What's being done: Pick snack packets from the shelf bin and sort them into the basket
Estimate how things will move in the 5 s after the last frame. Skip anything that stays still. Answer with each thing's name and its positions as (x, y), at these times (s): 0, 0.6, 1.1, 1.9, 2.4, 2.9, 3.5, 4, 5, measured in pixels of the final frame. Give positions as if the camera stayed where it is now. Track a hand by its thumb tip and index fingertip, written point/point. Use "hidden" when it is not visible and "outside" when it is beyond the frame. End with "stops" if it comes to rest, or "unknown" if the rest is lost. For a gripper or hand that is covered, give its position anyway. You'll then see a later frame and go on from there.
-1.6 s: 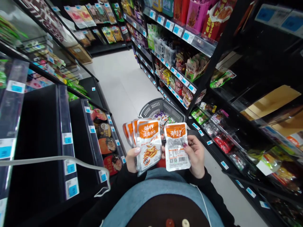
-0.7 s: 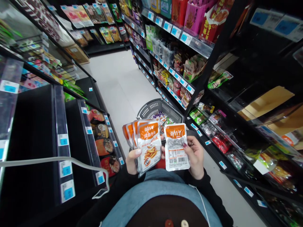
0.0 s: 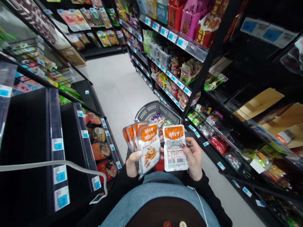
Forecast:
stack of orange-and-white snack packets: (145, 147) (158, 142) (161, 147) (151, 147) (152, 147) (154, 153) (130, 159) (127, 153) (137, 150)
orange-and-white snack packet: (175, 148) (169, 143) (172, 146) (170, 150) (164, 149) (168, 141) (171, 135) hidden hidden
left hand: (143, 153)/(158, 136) (165, 153)/(156, 136) (165, 155)/(159, 137) (155, 156)/(161, 139) (156, 148)/(157, 138) (151, 158)/(157, 153) (130, 156)/(144, 155) (122, 150)/(141, 143) (142, 151)/(149, 135)
right hand: (182, 145)/(181, 142) (166, 148)/(168, 141) (173, 144)/(172, 142) (180, 140)/(178, 141) (169, 147)/(165, 142) (150, 163)/(160, 138) (178, 134)/(182, 137) (168, 136)/(167, 136) (164, 146)/(163, 145)

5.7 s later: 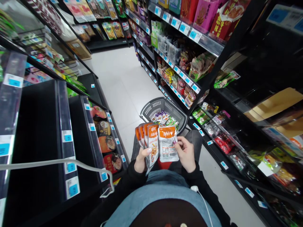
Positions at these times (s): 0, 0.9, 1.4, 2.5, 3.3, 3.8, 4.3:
stack of orange-and-white snack packets: (149, 146) (159, 154) (124, 142) (152, 147) (150, 147) (149, 148) (154, 148)
orange-and-white snack packet: (168, 143) (167, 147) (181, 128) hidden hidden hidden hidden
orange-and-white snack packet: hidden hidden hidden (159, 146) (171, 144) (172, 144) (161, 149)
left hand: (151, 148)/(157, 132) (159, 148)/(174, 144) (116, 141)/(134, 125) (152, 148)/(165, 142) (153, 150)/(161, 136) (149, 152)/(163, 135) (152, 146)/(167, 136)
right hand: (174, 142)/(172, 142) (174, 139)/(173, 140) (185, 131)/(185, 131) (172, 134)/(172, 128) (177, 137)/(177, 141) (179, 136)/(178, 139) (170, 139)/(170, 133)

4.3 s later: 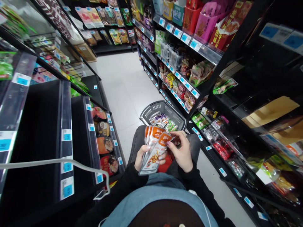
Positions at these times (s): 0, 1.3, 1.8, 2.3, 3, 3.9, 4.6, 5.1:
stack of orange-and-white snack packets: (152, 149) (149, 149) (150, 151) (150, 155) (151, 153) (137, 144) (142, 138) (142, 142)
orange-and-white snack packet: hidden (152, 146) (160, 152) (180, 155) (176, 145) hidden hidden hidden
orange-and-white snack packet: hidden hidden hidden hidden hidden (139, 148) (150, 144) (167, 140)
left hand: (151, 147)/(166, 138) (145, 152)/(164, 144) (148, 149)/(165, 144) (145, 158)/(164, 156) (145, 165)/(167, 146) (128, 139)/(145, 128) (147, 140)/(151, 128) (148, 147)/(152, 128)
right hand: (168, 141)/(169, 135) (172, 135)/(171, 131) (173, 137)/(173, 136) (182, 132)/(184, 138) (185, 133)/(182, 129) (173, 133)/(173, 134) (149, 161)/(155, 135) (175, 140)/(164, 136)

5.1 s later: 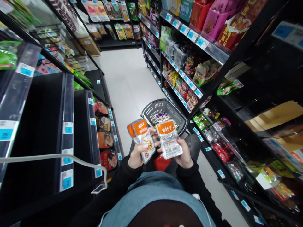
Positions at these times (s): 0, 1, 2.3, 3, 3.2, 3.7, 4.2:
stack of orange-and-white snack packets: (143, 139) (152, 146) (153, 140) (158, 140) (159, 141) (145, 139) (155, 141)
orange-and-white snack packet: (169, 139) (155, 151) hidden hidden hidden hidden hidden
orange-and-white snack packet: hidden hidden (163, 141) (195, 146) (194, 147) (181, 135) hidden
left hand: (149, 145)/(154, 125) (154, 149)/(164, 148) (164, 143)/(163, 138) (163, 137)/(166, 136) (162, 138)/(167, 136) (149, 136)/(153, 132) (160, 144)/(158, 132)
right hand: (176, 139)/(165, 135) (165, 142)/(164, 136) (170, 142)/(172, 139) (189, 137)/(188, 145) (188, 138)/(186, 145) (186, 132)/(185, 132) (177, 139)/(175, 137)

